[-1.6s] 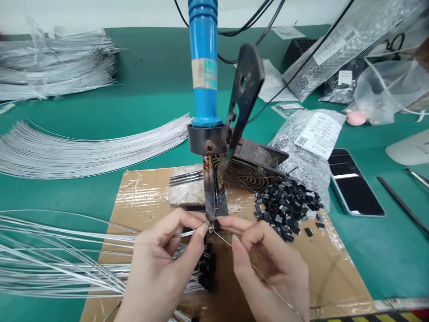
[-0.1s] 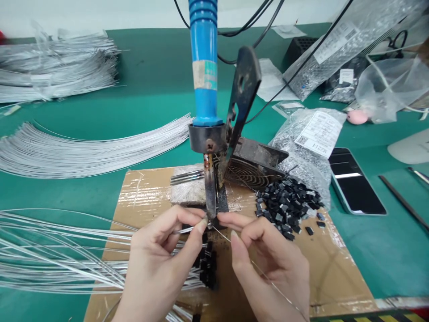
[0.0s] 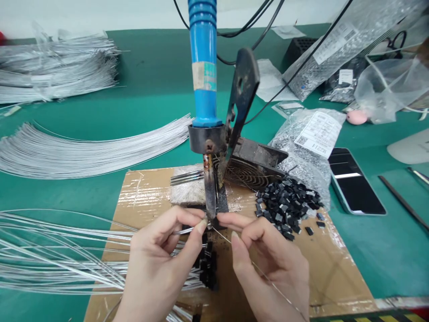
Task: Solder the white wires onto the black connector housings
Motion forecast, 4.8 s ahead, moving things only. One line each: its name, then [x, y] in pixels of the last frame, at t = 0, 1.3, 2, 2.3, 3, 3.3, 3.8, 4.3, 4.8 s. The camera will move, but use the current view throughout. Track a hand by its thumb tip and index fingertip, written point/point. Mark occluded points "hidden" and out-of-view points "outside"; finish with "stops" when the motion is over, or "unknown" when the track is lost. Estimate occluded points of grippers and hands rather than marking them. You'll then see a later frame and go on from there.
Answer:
thin silver solder wire: [260, 271] [254, 275] [252, 276] [252, 276] [250, 279] [249, 279] stops
right hand: [232, 238]/[239, 257] [230, 239]/[235, 259] [231, 241]/[234, 260] [230, 241]/[233, 259] [232, 242]/[231, 258] [232, 241]/[231, 255] [232, 241]/[228, 255] [231, 240]/[226, 252] [230, 240]/[225, 253]

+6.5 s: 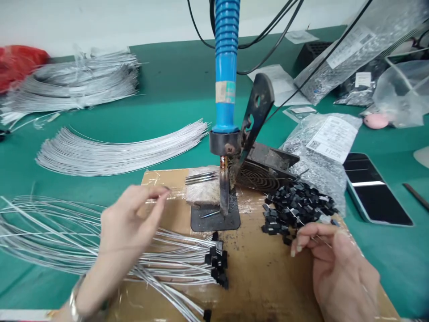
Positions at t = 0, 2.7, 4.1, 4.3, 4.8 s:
thin silver solder wire: [330, 245] [257, 267] [259, 265] stops
left hand: [166, 194]/[169, 195] [138, 218]/[144, 213] [220, 242]/[218, 255] [218, 243]/[216, 254] [221, 247]/[217, 259]
right hand: [338, 231]/[304, 233] [233, 255]/[241, 282] [230, 247]/[222, 246] [228, 247]/[223, 250] [230, 249]/[225, 256]

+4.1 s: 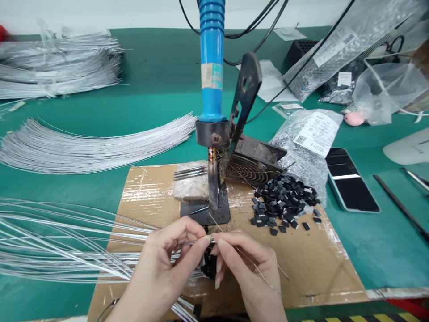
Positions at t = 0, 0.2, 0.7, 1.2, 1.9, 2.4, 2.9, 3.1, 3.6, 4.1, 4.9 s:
left hand: [209, 237]/[207, 250] [207, 238]/[205, 250] [210, 242]/[206, 254] [208, 242]/[206, 259] [209, 244]/[207, 262] [213, 243]/[209, 257] [211, 239]/[209, 255] [209, 236]/[208, 250] [209, 240]/[208, 254] [208, 245]/[210, 260] [211, 243]/[211, 255]
right hand: [218, 241]/[211, 241] [217, 242]/[212, 245] [219, 243]/[214, 251] [220, 244]/[216, 254] [220, 245]/[217, 259] [222, 242]/[216, 253] [223, 240]/[214, 247] [225, 239]/[214, 241] [219, 244]/[214, 250] [222, 247]/[218, 257] [224, 245]/[217, 252]

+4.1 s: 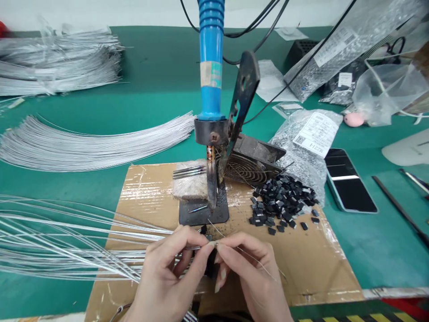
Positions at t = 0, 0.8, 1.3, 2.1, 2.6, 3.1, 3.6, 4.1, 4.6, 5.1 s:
thin silver solder wire: [244, 253] [244, 255] [282, 255] [280, 255] [262, 260] [257, 257] [256, 257] [267, 263] [261, 258] [253, 257]
small bunch of white wires: [190, 248] [191, 248] [190, 245] [192, 245] [191, 244] [192, 245] [193, 245] [194, 242] [191, 236] [189, 224]
black connector housing: hidden hidden [253, 222] [250, 231] [226, 238] [220, 237] [218, 239] [222, 234] [218, 228] [215, 216]
left hand: [206, 244]/[208, 258] [209, 242]/[209, 253] [204, 239]/[207, 241] [205, 239]/[208, 248] [210, 239]/[209, 248] [209, 238]/[212, 247] [212, 238]/[214, 250] [216, 237]/[214, 246] [208, 230]/[210, 240] [206, 219]/[208, 228]
right hand: [220, 245]/[216, 256] [222, 244]/[215, 251] [253, 230]/[248, 222] [251, 225]/[246, 231] [226, 232]/[222, 235] [222, 233]/[217, 236] [221, 235]/[216, 241] [250, 237]/[241, 210] [249, 236]/[248, 252] [227, 229]/[235, 249]

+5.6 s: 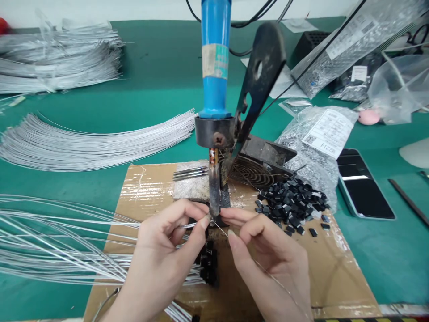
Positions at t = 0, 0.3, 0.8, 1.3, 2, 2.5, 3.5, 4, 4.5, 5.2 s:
thin silver solder wire: [259, 266] [259, 266] [260, 267] [258, 270] [257, 273] [257, 274] [256, 273] [254, 274] [253, 278] [252, 279]
right hand: [229, 234]/[239, 257] [230, 234]/[239, 257] [231, 233]/[238, 257] [229, 236]/[236, 256] [229, 238]/[235, 258] [229, 238]/[235, 257] [227, 237]/[234, 256] [228, 240]/[232, 257] [228, 240]/[229, 253] [229, 239]/[227, 252]

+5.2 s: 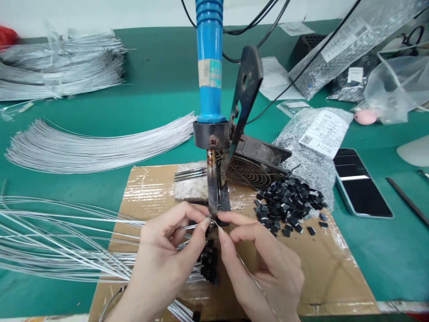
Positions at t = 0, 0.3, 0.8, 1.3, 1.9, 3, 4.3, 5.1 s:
thin silver solder wire: [249, 273] [249, 273] [249, 273] [248, 274] [335, 242] [304, 236] [253, 283] [256, 279]
small bunch of white wires: [190, 227] [189, 228] [190, 228] [190, 228] [177, 236] hidden hidden hidden
black connector housing: [217, 221] [216, 221] [216, 221] [215, 222] [203, 234] hidden hidden hidden
small bunch of white wires: hidden hidden hidden hidden hidden [132, 150] [133, 257] [164, 254]
left hand: [208, 224]/[212, 231] [208, 223]/[212, 231] [207, 224]/[210, 232] [205, 226]/[210, 233] [194, 232]/[199, 238] [136, 147]/[138, 146] [160, 264]/[149, 282] [177, 256]/[177, 264]
right hand: [228, 236]/[226, 248] [227, 236]/[225, 247] [228, 234]/[225, 245] [227, 235]/[224, 246] [350, 226]/[304, 217] [309, 223]/[286, 226] [227, 273]/[219, 287] [219, 260]/[228, 284]

